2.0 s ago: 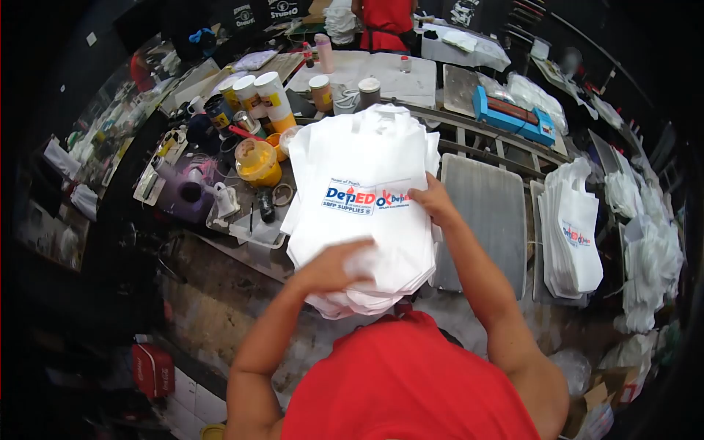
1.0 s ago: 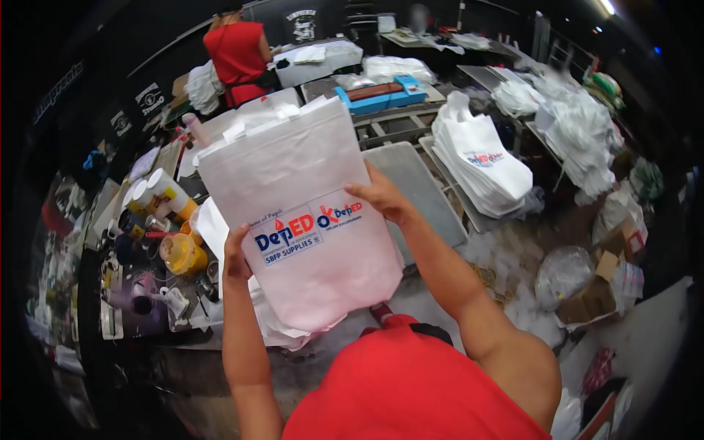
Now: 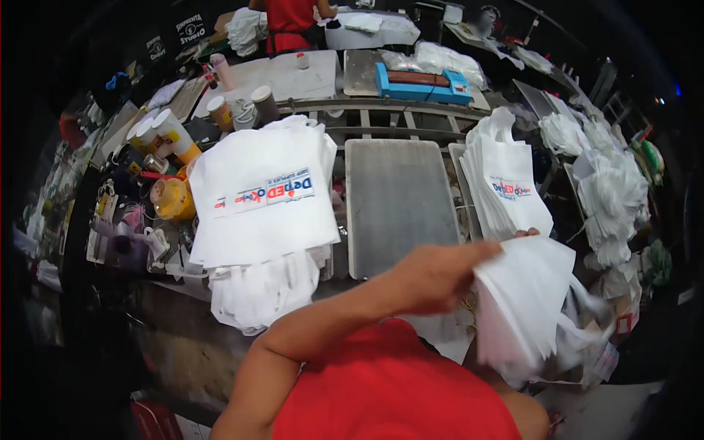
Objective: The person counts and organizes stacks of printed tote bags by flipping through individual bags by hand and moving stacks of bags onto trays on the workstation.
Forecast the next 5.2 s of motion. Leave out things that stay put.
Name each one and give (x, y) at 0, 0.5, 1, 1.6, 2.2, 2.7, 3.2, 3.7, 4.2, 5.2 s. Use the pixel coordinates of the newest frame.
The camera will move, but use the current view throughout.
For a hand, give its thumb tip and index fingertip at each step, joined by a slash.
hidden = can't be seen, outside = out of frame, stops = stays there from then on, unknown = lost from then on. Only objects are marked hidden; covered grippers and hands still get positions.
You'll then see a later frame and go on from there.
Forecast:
stack of white printed tote bags: (523, 297) (399, 219) (403, 216) (406, 211) stops
thick stack of white printed tote bags: (264, 196) (264, 196) (264, 196) (264, 196) (249, 196) (245, 205) (245, 207) (239, 205) (239, 205) (230, 202)
left hand: (466, 271)/(489, 246) (367, 232)/(358, 227) (369, 231)/(357, 216) (331, 249)/(320, 218) (210, 247)/(197, 236) (231, 285)/(229, 253) (191, 252)/(192, 247) (278, 258)/(266, 223) (281, 268)/(269, 246) (253, 210)/(242, 196)
right hand: (506, 243)/(504, 224) (433, 218)/(440, 213) (440, 217)/(447, 206) (356, 203)/(359, 202) (293, 213)/(299, 201) (303, 240)/(289, 223) (292, 241)/(287, 223) (298, 242)/(300, 234) (286, 154)/(297, 136) (278, 171)/(281, 174)

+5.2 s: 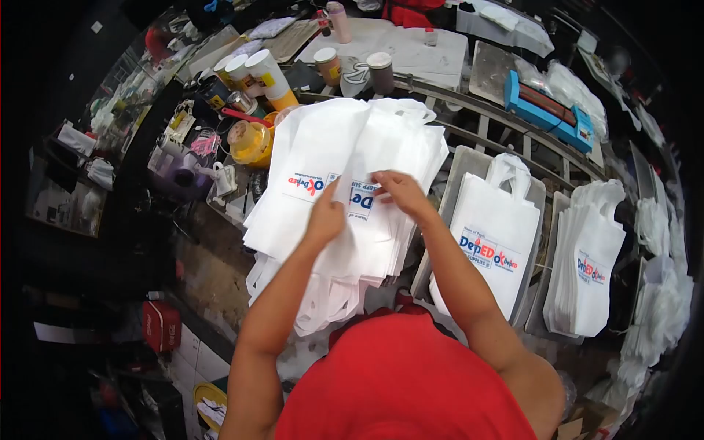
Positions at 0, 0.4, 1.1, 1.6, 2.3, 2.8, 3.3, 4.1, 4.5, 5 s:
thick stack of white printed tote bags: (313, 189) (292, 184) (294, 186) (293, 188) (292, 185) (297, 188) (302, 185) (310, 188) (329, 189) (306, 190)
left hand: (337, 202)/(330, 179) (305, 186)/(318, 163) (289, 188)/(296, 171) (296, 170)/(301, 160) (301, 171)/(304, 166) (313, 172)/(306, 155) (311, 177)/(316, 165) (301, 166)/(306, 146) (335, 160)/(331, 144) (297, 157)/(302, 141)
right hand: (380, 171)/(381, 170) (373, 173)/(387, 165) (366, 165)/(385, 159) (361, 182)/(380, 168) (348, 169)/(370, 156) (331, 153)/(322, 157) (406, 154)/(421, 149) (392, 170)/(411, 158) (371, 151)/(369, 146) (405, 165)/(422, 159)

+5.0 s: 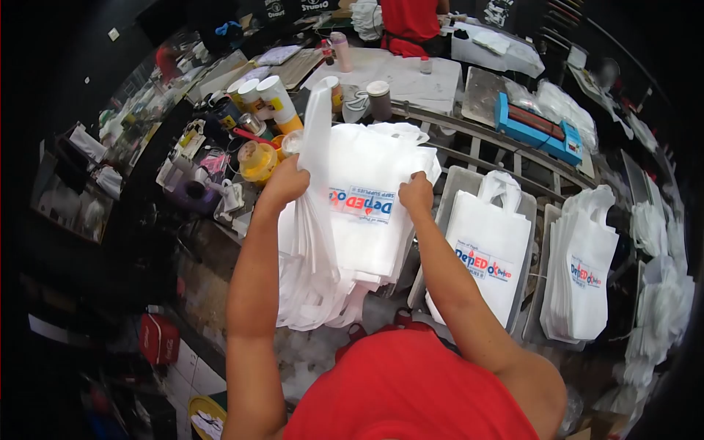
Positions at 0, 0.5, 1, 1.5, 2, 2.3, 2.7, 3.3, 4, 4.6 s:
thick stack of white printed tote bags: (311, 198) (328, 193) (328, 192) (336, 200) (300, 172) (332, 195) (315, 195) (258, 145) (300, 191) (226, 157)
left hand: (304, 170)/(308, 157) (322, 177)/(320, 165) (324, 170)/(327, 153) (345, 181)/(335, 166) (312, 161)/(310, 149) (343, 174)/(336, 164) (306, 166)/(308, 149) (274, 149)/(275, 134) (287, 154)/(290, 138) (225, 150)/(224, 130)
right hand: (400, 181)/(415, 176) (380, 171)/(394, 167) (396, 175)/(404, 168) (368, 164)/(361, 162) (391, 178)/(408, 170) (369, 153)/(360, 161) (378, 181)/(401, 174) (398, 178)/(404, 172) (365, 189)/(394, 168) (380, 178)/(392, 168)

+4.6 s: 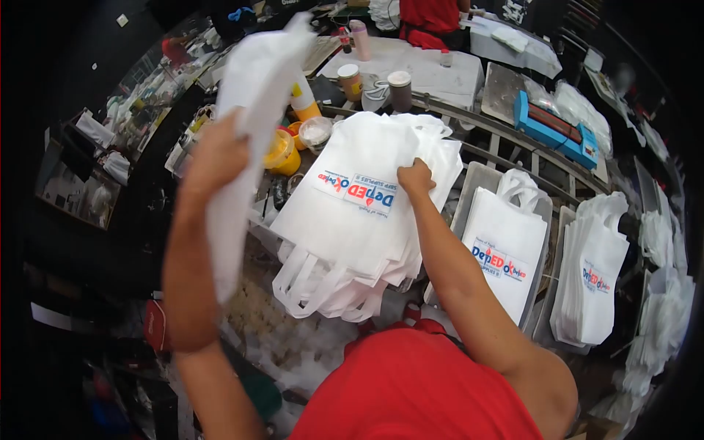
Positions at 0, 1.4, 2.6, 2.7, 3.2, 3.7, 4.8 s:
thick stack of white printed tote bags: (248, 143) (338, 187) (339, 186) (345, 188) (347, 189) (348, 195) (318, 176)
left hand: (247, 135)/(246, 113) (357, 168)/(345, 150) (345, 157)/(338, 141) (347, 161)/(339, 144) (342, 160)/(330, 140) (345, 167)/(335, 147) (376, 169)/(514, 132)
right hand: (404, 171)/(415, 161) (409, 132)/(409, 140) (413, 148)/(419, 145) (387, 143)/(384, 146) (427, 161)/(439, 152) (402, 176)/(398, 172) (364, 174)/(349, 127)

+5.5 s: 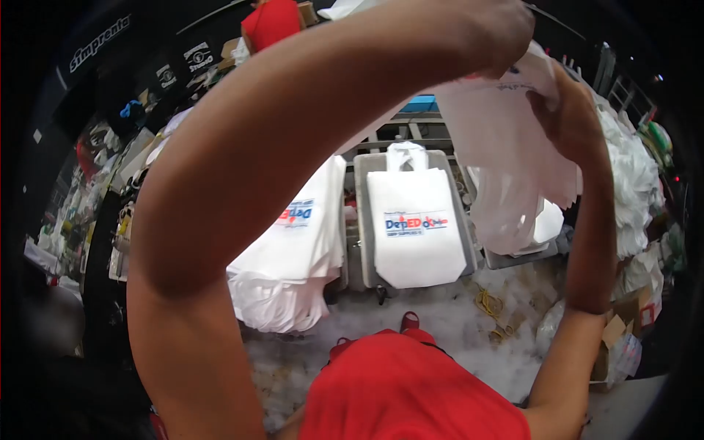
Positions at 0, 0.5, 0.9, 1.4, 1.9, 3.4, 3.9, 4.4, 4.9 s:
thick stack of white printed tote bags: (495, 110) (418, 196) (413, 252) (418, 248) (457, 210) (464, 208) (436, 250) (438, 223) (442, 214)
left hand: (491, 43)/(491, 32) (384, 200)/(377, 196) (386, 260)/(385, 258) (396, 244)/(395, 237) (437, 222)/(437, 189) (440, 157)/(447, 140) (379, 230)/(397, 237) (399, 220)/(388, 201) (399, 210)/(400, 200)
right hand: (531, 87)/(529, 53) (488, 222)/(504, 206) (455, 271)/(464, 262) (457, 270)/(451, 269) (490, 227)/(469, 219) (468, 227)/(451, 214) (467, 230)/(463, 221) (488, 209)/(492, 192) (474, 212)/(476, 197)

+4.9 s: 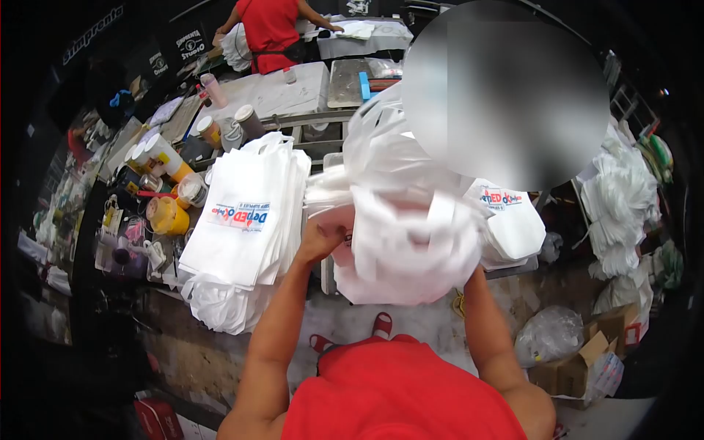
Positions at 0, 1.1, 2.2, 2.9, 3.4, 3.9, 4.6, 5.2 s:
thick stack of white printed tote bags: (401, 225) (387, 213) (381, 222) (378, 219) stops
left hand: (343, 224)/(347, 212) (343, 186)/(335, 184) (339, 269)/(329, 265) (349, 289)/(340, 252) (302, 278)/(294, 257) (217, 299)/(211, 289) (245, 213)/(239, 197) (224, 185)/(229, 183)
right hand: (436, 226)/(441, 209) (426, 187)/(432, 178) (417, 266)/(431, 262) (405, 285)/(408, 256) (407, 272)/(411, 242) (264, 208)/(268, 193) (277, 169)/(282, 163) (275, 172)/(285, 160)

